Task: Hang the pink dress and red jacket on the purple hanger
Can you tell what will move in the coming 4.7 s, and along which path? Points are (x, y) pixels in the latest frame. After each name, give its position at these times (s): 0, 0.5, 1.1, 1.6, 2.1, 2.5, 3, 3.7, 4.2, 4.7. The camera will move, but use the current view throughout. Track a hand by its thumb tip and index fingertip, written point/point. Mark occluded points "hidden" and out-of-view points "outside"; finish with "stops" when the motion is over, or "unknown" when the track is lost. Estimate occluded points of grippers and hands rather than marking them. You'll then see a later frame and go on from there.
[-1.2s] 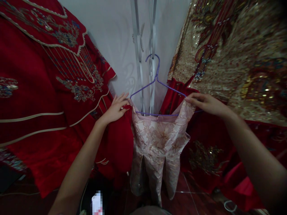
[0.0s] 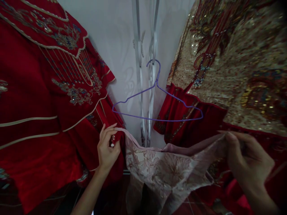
short red jacket: (117, 164) (142, 167) (146, 164) (145, 173) (132, 160) (105, 155) (111, 154) (121, 147) (114, 139) (133, 107)
pink sleeveless dress: (166, 179) (192, 183) (197, 177) (190, 172) (175, 175) (156, 169) (158, 167) (169, 164) (162, 164) (163, 162)
left hand: (118, 136)/(119, 134) (156, 134)/(163, 132) (152, 140)/(160, 139) (156, 144)/(165, 144) (127, 126)/(129, 123) (108, 121)/(106, 119) (110, 118)/(109, 117) (117, 104)/(117, 103) (125, 95)/(124, 97) (131, 93)/(131, 94)

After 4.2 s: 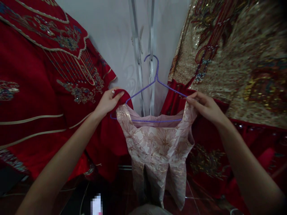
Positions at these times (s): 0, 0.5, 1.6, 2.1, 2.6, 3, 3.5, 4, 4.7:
short red jacket: (116, 134) (133, 103) (145, 110) (151, 110) (154, 107) (156, 111) (159, 116) (157, 111) (157, 123)
pink sleeveless dress: (159, 156) (155, 182) stops
purple hanger: (156, 99) (154, 82) stops
left hand: (124, 92)/(124, 94) (131, 90)/(131, 91) (132, 93)/(131, 94) (129, 92)/(128, 93) (119, 101)/(118, 99) (121, 106)/(120, 103) (151, 119)/(152, 116) (138, 125)/(138, 120) (155, 125)/(154, 114)
right hand: (188, 99)/(189, 102) (157, 108)/(153, 114) (173, 117)/(172, 114) (195, 113)/(193, 112) (200, 93)/(199, 92) (200, 106)/(202, 102) (161, 125)/(165, 125) (168, 122)/(168, 116) (159, 122)/(162, 120)

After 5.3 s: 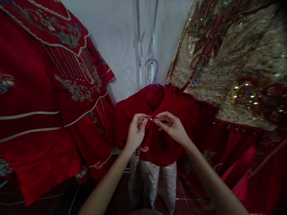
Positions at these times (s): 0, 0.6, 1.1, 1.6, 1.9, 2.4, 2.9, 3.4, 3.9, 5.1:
left hand: (147, 119)/(147, 117) (151, 121)/(150, 120) (154, 124)/(153, 121) (154, 124)/(154, 124) (147, 124)/(150, 123) (151, 130)/(153, 125) (135, 134)/(135, 132) (139, 134)/(138, 131) (139, 135)/(138, 131) (145, 152)/(144, 147)
right hand: (156, 122)/(156, 118) (156, 121)/(155, 117) (157, 122)/(154, 115) (156, 122)/(154, 116) (153, 138)/(161, 120) (164, 145)/(164, 140) (145, 140)/(141, 132) (143, 132)/(142, 128) (143, 132)/(141, 129) (149, 150)/(151, 149)

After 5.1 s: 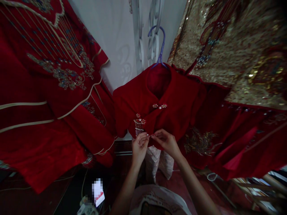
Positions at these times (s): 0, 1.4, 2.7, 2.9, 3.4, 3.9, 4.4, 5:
left hand: (149, 138)/(147, 134) (156, 146)/(156, 142) (143, 144)/(143, 140) (150, 142)/(150, 136) (151, 139)/(151, 138) (150, 137)/(149, 137) (145, 129)/(144, 127) (140, 118)/(141, 118)
right hand: (154, 137)/(155, 135) (161, 141)/(160, 140) (171, 142)/(169, 141) (165, 143)/(164, 140) (157, 143)/(157, 135) (155, 138)/(155, 131) (167, 139)/(169, 144) (181, 152)/(181, 153)

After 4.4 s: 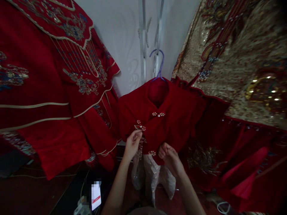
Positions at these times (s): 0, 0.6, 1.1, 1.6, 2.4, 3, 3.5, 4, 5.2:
short red jacket: (158, 119) (158, 119) (158, 119) (158, 119) (158, 120) (157, 105) (152, 101) (117, 119) (126, 135)
pink sleeveless dress: (152, 174) (152, 174) (152, 174) (152, 174) (152, 174) (152, 174) (152, 174) (153, 148) (160, 150)
left hand: (143, 135)/(143, 133) (140, 124)/(141, 124) (139, 123)/(141, 124) (143, 123)/(143, 125) (154, 113)/(155, 112) (121, 104)/(123, 98) (116, 93)/(117, 91) (111, 94)/(110, 93) (129, 99)/(129, 97)
right hand: (163, 147)/(165, 152) (177, 163)/(178, 165) (176, 163)/(176, 165) (174, 165)/(175, 168) (173, 146)/(173, 145) (165, 114)/(182, 104) unknown

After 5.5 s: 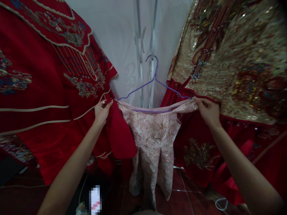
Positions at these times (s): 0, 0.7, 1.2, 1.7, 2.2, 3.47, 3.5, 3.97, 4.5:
short red jacket: (121, 133) (135, 146) (136, 145) (129, 141) (131, 145) (107, 141) (107, 143) (105, 140) (124, 133)
pink sleeveless dress: (153, 143) (171, 160) (178, 163) (175, 160) (175, 158) (156, 151) (156, 151) (151, 147) (160, 145)
left hand: (114, 99)/(113, 98) (146, 117)/(148, 116) (138, 118)/(138, 118) (137, 118)/(137, 119) (136, 118)/(135, 118) (110, 112)/(109, 111) (109, 112)/(108, 111) (109, 105)/(108, 105) (113, 91)/(114, 90)
right hand: (194, 98)/(192, 97) (199, 112)/(197, 113) (227, 104)/(225, 105) (214, 96)/(213, 98) (229, 96)/(227, 96) (186, 90)/(187, 94) (185, 91)/(186, 94) (182, 92)/(184, 95) (182, 93)/(185, 96)

